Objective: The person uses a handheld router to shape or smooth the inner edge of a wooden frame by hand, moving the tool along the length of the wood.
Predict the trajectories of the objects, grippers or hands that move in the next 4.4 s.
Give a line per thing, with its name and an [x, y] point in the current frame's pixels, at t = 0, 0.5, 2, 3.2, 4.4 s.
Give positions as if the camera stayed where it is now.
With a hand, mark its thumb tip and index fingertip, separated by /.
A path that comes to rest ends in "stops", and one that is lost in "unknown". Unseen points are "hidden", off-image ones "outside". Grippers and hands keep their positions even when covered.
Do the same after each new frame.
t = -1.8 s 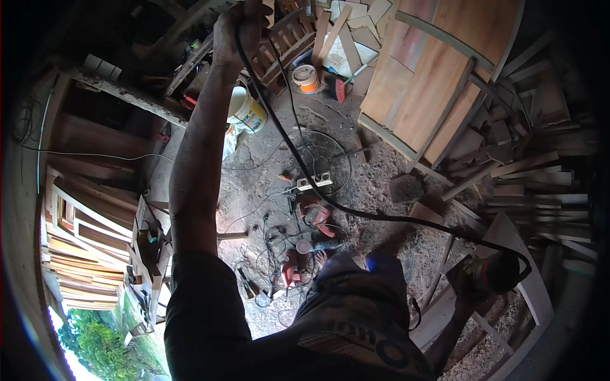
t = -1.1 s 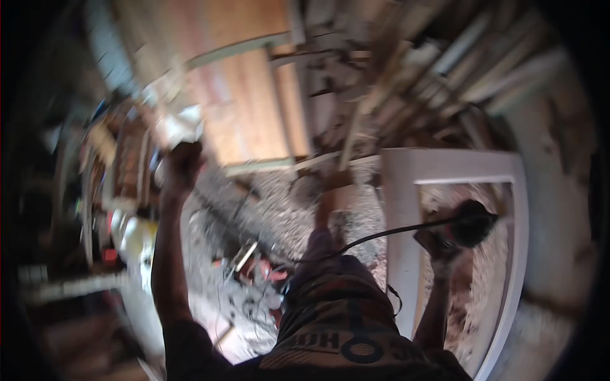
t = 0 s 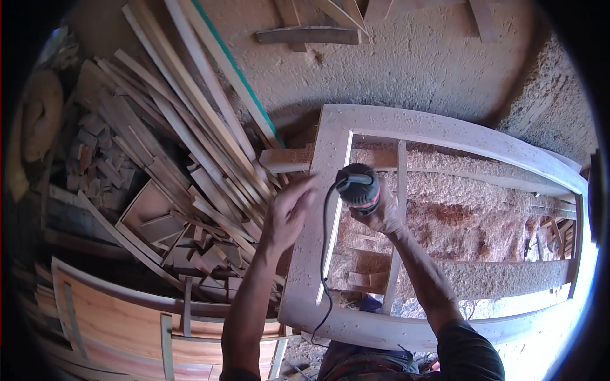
black and red corded trim router: [359, 189] [367, 172] [330, 190] [328, 196] [332, 253]
left hand: [314, 192]/[319, 176] [349, 156]/[357, 147] [333, 211]/[341, 182] [327, 213]/[334, 190] [307, 211]/[301, 198]
right hand: [351, 208]/[366, 174] [350, 194]/[365, 164] [330, 207]/[343, 176] [335, 211]/[346, 182] [341, 257]/[347, 234]

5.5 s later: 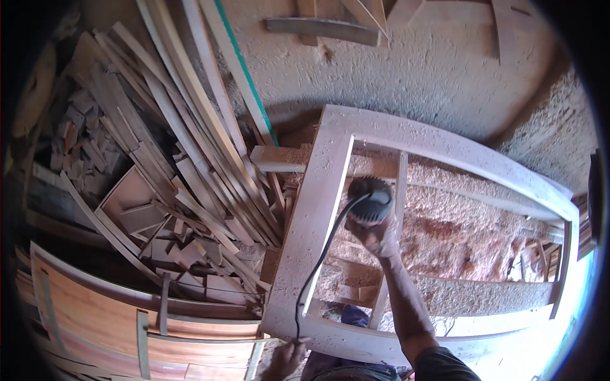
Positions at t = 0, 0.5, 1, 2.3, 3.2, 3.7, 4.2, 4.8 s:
black and red corded trim router: [369, 203] [399, 134] [380, 124] [379, 131] [375, 135] [365, 136] [361, 152] [361, 139]
left hand: [300, 345]/[306, 340] [318, 297]/[327, 293] [335, 185]/[334, 176] [349, 170]/[351, 137] [350, 167]/[354, 140] [347, 169]/[353, 142] [346, 167]/[350, 157] [346, 164]/[350, 146]
right hand: [349, 223]/[367, 195] [373, 156]/[390, 134] [370, 150]/[383, 130] [365, 160]/[376, 139] [361, 138]/[357, 134] [344, 154]/[352, 134] [343, 167]/[355, 147] [342, 158]/[352, 135]

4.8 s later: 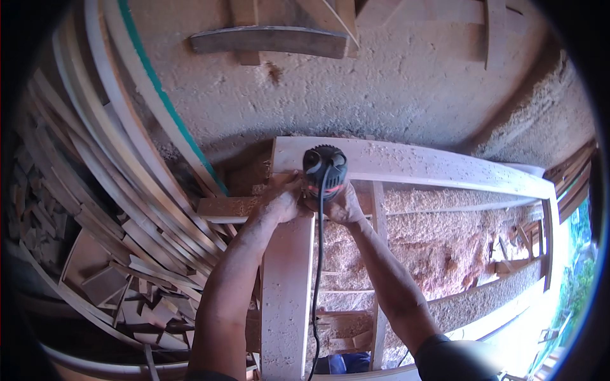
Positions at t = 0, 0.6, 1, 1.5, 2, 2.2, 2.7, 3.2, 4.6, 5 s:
black and red corded trim router: [324, 174] [305, 164] [304, 156] [307, 170] [308, 172] [312, 167] [313, 160] [318, 156] [309, 197] [312, 187]
left hand: [309, 205]/[311, 182] [303, 204]/[305, 166] [301, 198]/[301, 169] [304, 204]/[303, 174] [301, 212]/[301, 176] [303, 203]/[306, 171] [304, 195]/[306, 173] [304, 197]/[306, 171] [306, 220]/[301, 191] [299, 217]/[303, 194]
right hand: [306, 206]/[313, 173] [302, 193]/[317, 160] [303, 186]/[319, 153] [299, 199]/[314, 163] [299, 199]/[314, 162] [299, 195]/[314, 158] [302, 190]/[312, 157] [309, 182]/[311, 158] [297, 228]/[312, 185] [301, 214]/[310, 178]

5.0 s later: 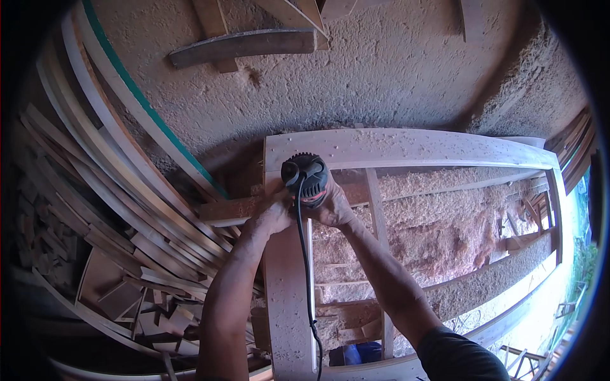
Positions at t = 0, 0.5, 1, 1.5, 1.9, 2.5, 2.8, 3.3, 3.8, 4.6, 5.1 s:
black and red corded trim router: [307, 181] [310, 161] [307, 175] [310, 157] [306, 159] [304, 199] [308, 233] [302, 256] [305, 230] [304, 188] [305, 207]
left hand: [298, 212]/[299, 189] [302, 203]/[299, 169] [303, 200]/[302, 180] [301, 188]/[301, 170] [301, 197]/[301, 172] [302, 220]/[303, 197] [291, 228]/[301, 223] [298, 274]/[295, 248] [295, 229]/[300, 221] [309, 220]/[303, 191] [297, 213]/[305, 206]
right hand: [296, 208]/[303, 172] [301, 185]/[304, 157] [297, 201]/[306, 165] [295, 188]/[304, 153] [295, 189]/[305, 156] [297, 230]/[307, 186] [299, 261]/[307, 224] [300, 284]/[301, 251] [300, 259]/[304, 221] [298, 218]/[306, 181] [300, 235]/[308, 200]

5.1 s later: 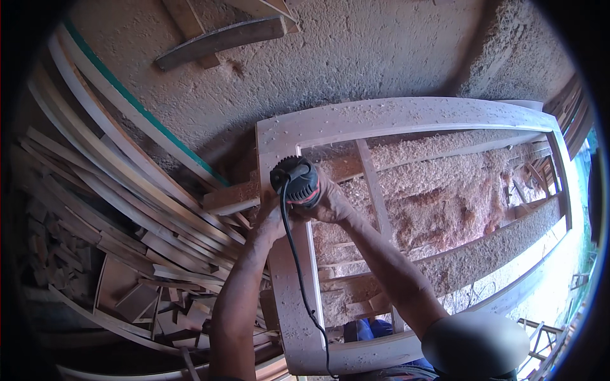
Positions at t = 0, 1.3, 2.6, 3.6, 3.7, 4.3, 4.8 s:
black and red corded trim router: [297, 184] [305, 213] [300, 193] [299, 203] [302, 195] [300, 156] [300, 129]
left hand: [291, 191]/[300, 184] [310, 240]/[303, 213] [298, 208]/[296, 193] [304, 226]/[296, 200] [309, 223]/[299, 193] [293, 169]/[293, 163] [301, 171]/[294, 146]
right hand: [294, 211]/[298, 176] [297, 244]/[297, 204] [291, 223]/[294, 186] [292, 234]/[296, 193] [293, 225]/[297, 187] [289, 188]/[294, 153] [288, 153]/[290, 132]

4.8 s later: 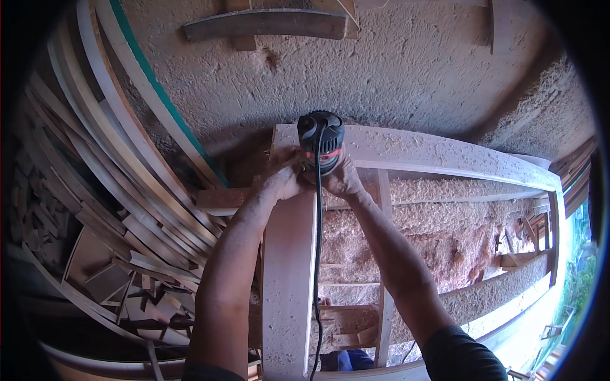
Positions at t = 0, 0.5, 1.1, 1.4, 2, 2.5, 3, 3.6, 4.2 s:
black and red corded trim router: [321, 144] [320, 140] [319, 148] [310, 190] [309, 246] [306, 297] [298, 355] [303, 324] [304, 281]
left hand: [311, 188]/[309, 160] [308, 186]/[306, 153] [305, 194]/[304, 161] [299, 230]/[301, 201] [303, 263]/[299, 236] [298, 298]/[305, 281] [273, 334]/[281, 340] [293, 326]/[290, 304] [294, 283]/[300, 270]
right hand: [306, 169]/[311, 145] [306, 168]/[313, 141] [302, 185]/[313, 152] [296, 224]/[308, 186] [296, 284]/[310, 245] [295, 331]/[306, 292] [300, 368]/[302, 343] [299, 342]/[306, 315] [298, 314]/[305, 276]

